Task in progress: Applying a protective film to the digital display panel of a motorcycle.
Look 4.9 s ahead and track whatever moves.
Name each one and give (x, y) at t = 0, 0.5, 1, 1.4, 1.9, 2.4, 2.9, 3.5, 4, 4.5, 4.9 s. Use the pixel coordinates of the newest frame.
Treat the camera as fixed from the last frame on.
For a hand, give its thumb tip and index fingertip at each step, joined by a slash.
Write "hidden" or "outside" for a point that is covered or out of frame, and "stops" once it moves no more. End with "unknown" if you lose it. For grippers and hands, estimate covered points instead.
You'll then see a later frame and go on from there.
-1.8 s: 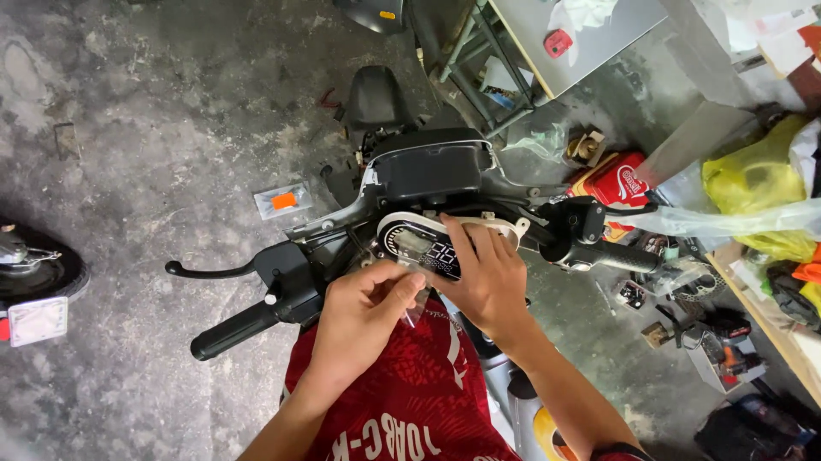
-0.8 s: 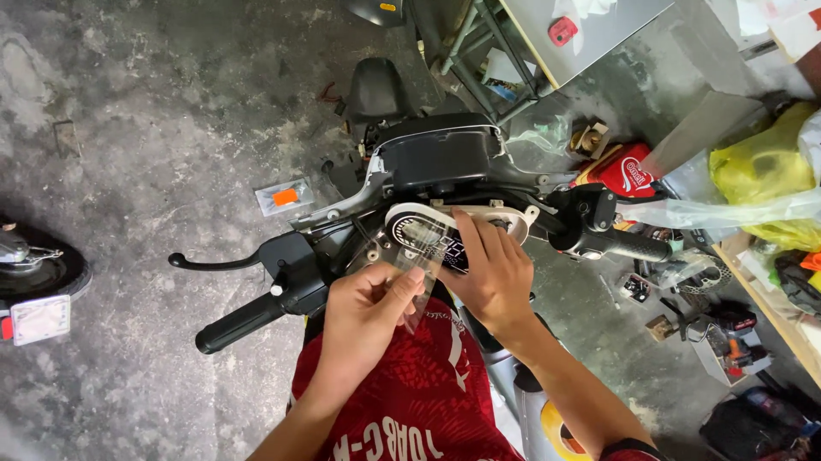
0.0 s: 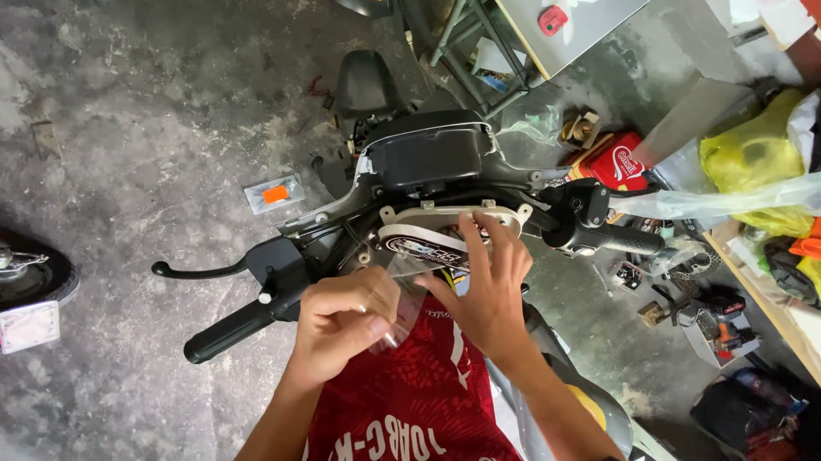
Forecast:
oval digital display panel: (439, 250) (431, 254) (431, 254) (445, 248) (448, 239) (448, 241) (448, 240) (451, 241) (451, 238) (449, 233) (455, 242)
strip of clear adhesive film: (403, 307) (410, 350) (415, 331) (421, 279) (428, 254) stops
left hand: (385, 323)/(383, 334) (384, 392)/(381, 385) (390, 396)/(385, 391) (406, 297)/(406, 301) (415, 281)/(419, 281) (417, 278)/(421, 277) (415, 277)/(420, 276) (417, 276)/(420, 275) (416, 278)/(419, 279) (419, 283)/(424, 283) (420, 273)/(424, 274)
right hand: (418, 279)/(461, 218) (446, 284)/(401, 303) (436, 301)/(433, 295) (448, 235)/(453, 226) (448, 214)/(452, 205) (447, 212)/(451, 202) (447, 212)/(453, 203) (443, 212)/(456, 197) (450, 251)/(443, 214) (454, 240)/(439, 207) (462, 233)/(438, 201)

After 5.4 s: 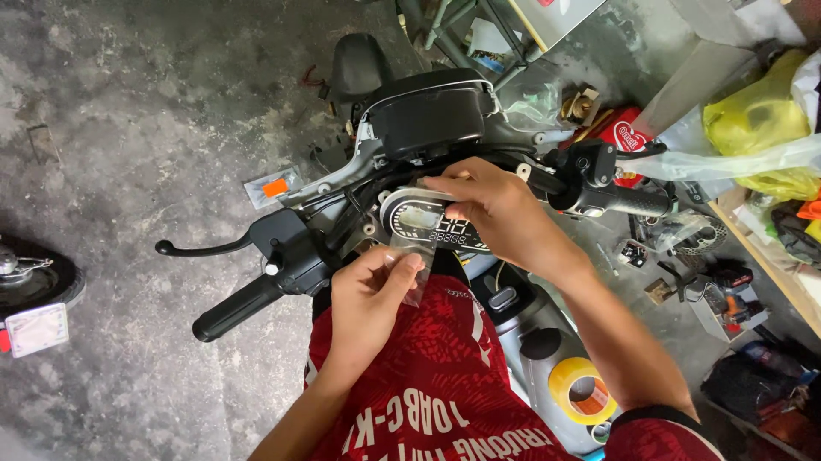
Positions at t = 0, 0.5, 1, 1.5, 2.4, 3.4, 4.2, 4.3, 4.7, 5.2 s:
oval digital display panel: (449, 225) (449, 225) (448, 224) (448, 222) (450, 227) (452, 232) (457, 239) (460, 239) (447, 240) (443, 243)
left hand: (414, 262)/(420, 266) (421, 268)/(426, 272) (420, 268)/(424, 273) (414, 269)/(419, 273) (407, 264)/(411, 266) (405, 262)/(409, 263) (415, 259)/(413, 253) (416, 260)/(414, 254) (418, 281)/(395, 229) (403, 252)/(405, 249)
right hand: (447, 217)/(424, 179) (449, 216)/(434, 170) (450, 215)/(434, 183) (452, 222)/(428, 180) (460, 208)/(435, 180) (457, 213)/(433, 186) (464, 220)/(438, 198) (466, 219)/(440, 198) (462, 219)/(431, 198) (451, 229)/(424, 205)

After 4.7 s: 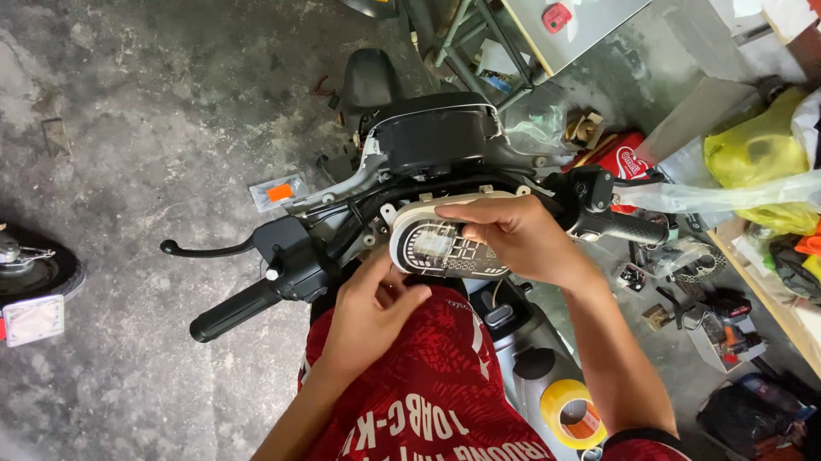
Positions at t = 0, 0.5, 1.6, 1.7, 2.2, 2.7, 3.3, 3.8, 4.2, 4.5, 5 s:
oval digital display panel: (454, 250) (450, 252) (444, 258) (444, 257) (443, 258) (446, 255) (444, 245) (444, 232) (453, 232) (450, 228) (449, 222)
strip of clear adhesive film: (431, 248) (428, 251) (421, 256) (422, 256) (421, 256) (422, 253) (411, 248) (411, 243) (422, 246) stops
left hand: (424, 289)/(403, 237) (410, 259)/(412, 257) (403, 248)/(405, 246) (403, 248)/(406, 249) (414, 237)/(410, 235) (417, 232)/(414, 226) (404, 224)/(411, 224) (396, 226)/(404, 221) (400, 228)/(407, 222) (397, 225)/(402, 219) (400, 224)/(401, 215)
right hand: (469, 230)/(440, 208) (459, 239)/(434, 214) (434, 240)/(431, 222) (434, 240)/(431, 222) (432, 240)/(428, 223) (433, 235)/(427, 217) (428, 254)/(414, 215) (466, 269)/(468, 254) (415, 283)/(419, 258) (421, 278)/(424, 286) (423, 274)/(438, 301)

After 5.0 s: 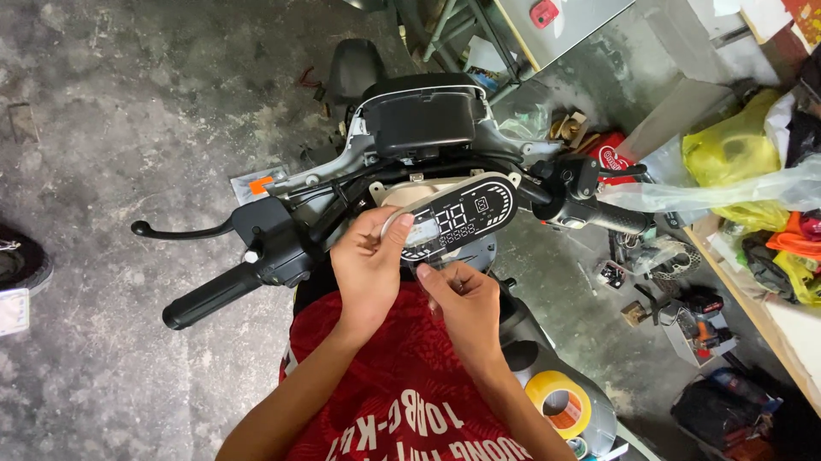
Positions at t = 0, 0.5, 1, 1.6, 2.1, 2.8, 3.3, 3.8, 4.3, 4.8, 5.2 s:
left hand: (404, 220)/(405, 211) (427, 250)/(414, 215) (427, 245)/(434, 239) (416, 249)/(430, 226) (436, 261)/(441, 229) (444, 269)/(445, 229) (442, 267)/(441, 230) (437, 258)/(440, 231) (437, 268)/(437, 219) (421, 235)/(428, 217) (425, 229)/(430, 217)
right hand: (426, 270)/(441, 297) (431, 268)/(441, 290) (426, 277)/(427, 281) (429, 280)/(427, 282) (434, 284)/(434, 285) (461, 249)/(452, 243) (452, 247)/(446, 236) (453, 256)/(447, 248) (452, 253)/(454, 235) (447, 254)/(454, 234) (445, 254)/(453, 233)

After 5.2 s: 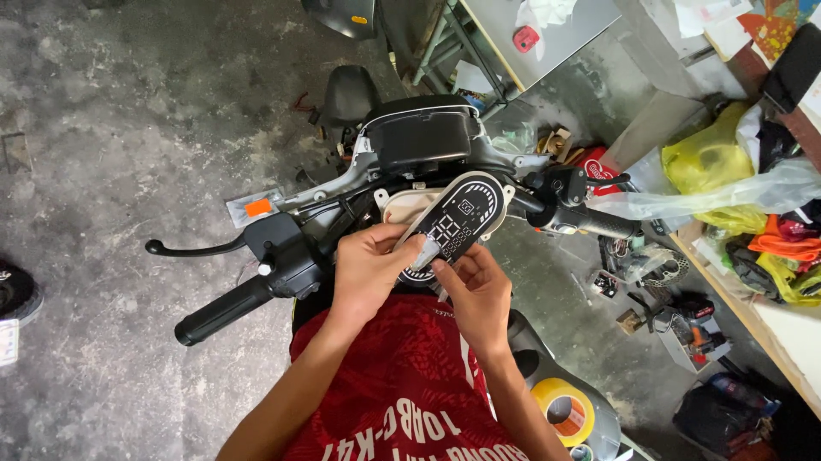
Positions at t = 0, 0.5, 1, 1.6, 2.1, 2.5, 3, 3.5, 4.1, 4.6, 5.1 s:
oval digital display panel: (450, 229) (457, 228) (458, 223) (459, 217) (456, 215) (456, 215) (463, 208) (460, 205) (462, 207) (461, 210) (454, 231)
strip of clear adhesive film: (427, 252) (436, 251) (440, 250) (439, 242) (437, 241) (439, 242) (453, 229) (454, 226) (452, 227) (435, 239) (427, 258)
left hand: (418, 240)/(422, 228) (428, 254)/(437, 233) (426, 253)/(433, 217) (429, 262)/(431, 204) (431, 270)/(431, 205) (425, 270)/(427, 209) (437, 269)/(442, 229) (446, 241)/(442, 236) (449, 234)/(446, 225) (422, 277)/(428, 254) (415, 278)/(406, 274)
right hand: (439, 264)/(445, 243) (447, 257)/(452, 243) (438, 272)/(457, 229) (445, 256)/(458, 220) (445, 255)/(458, 219) (446, 254)/(459, 221) (467, 240)/(464, 211) (474, 232)/(465, 210) (461, 245)/(467, 206) (447, 255)/(466, 223) (429, 276)/(456, 250)

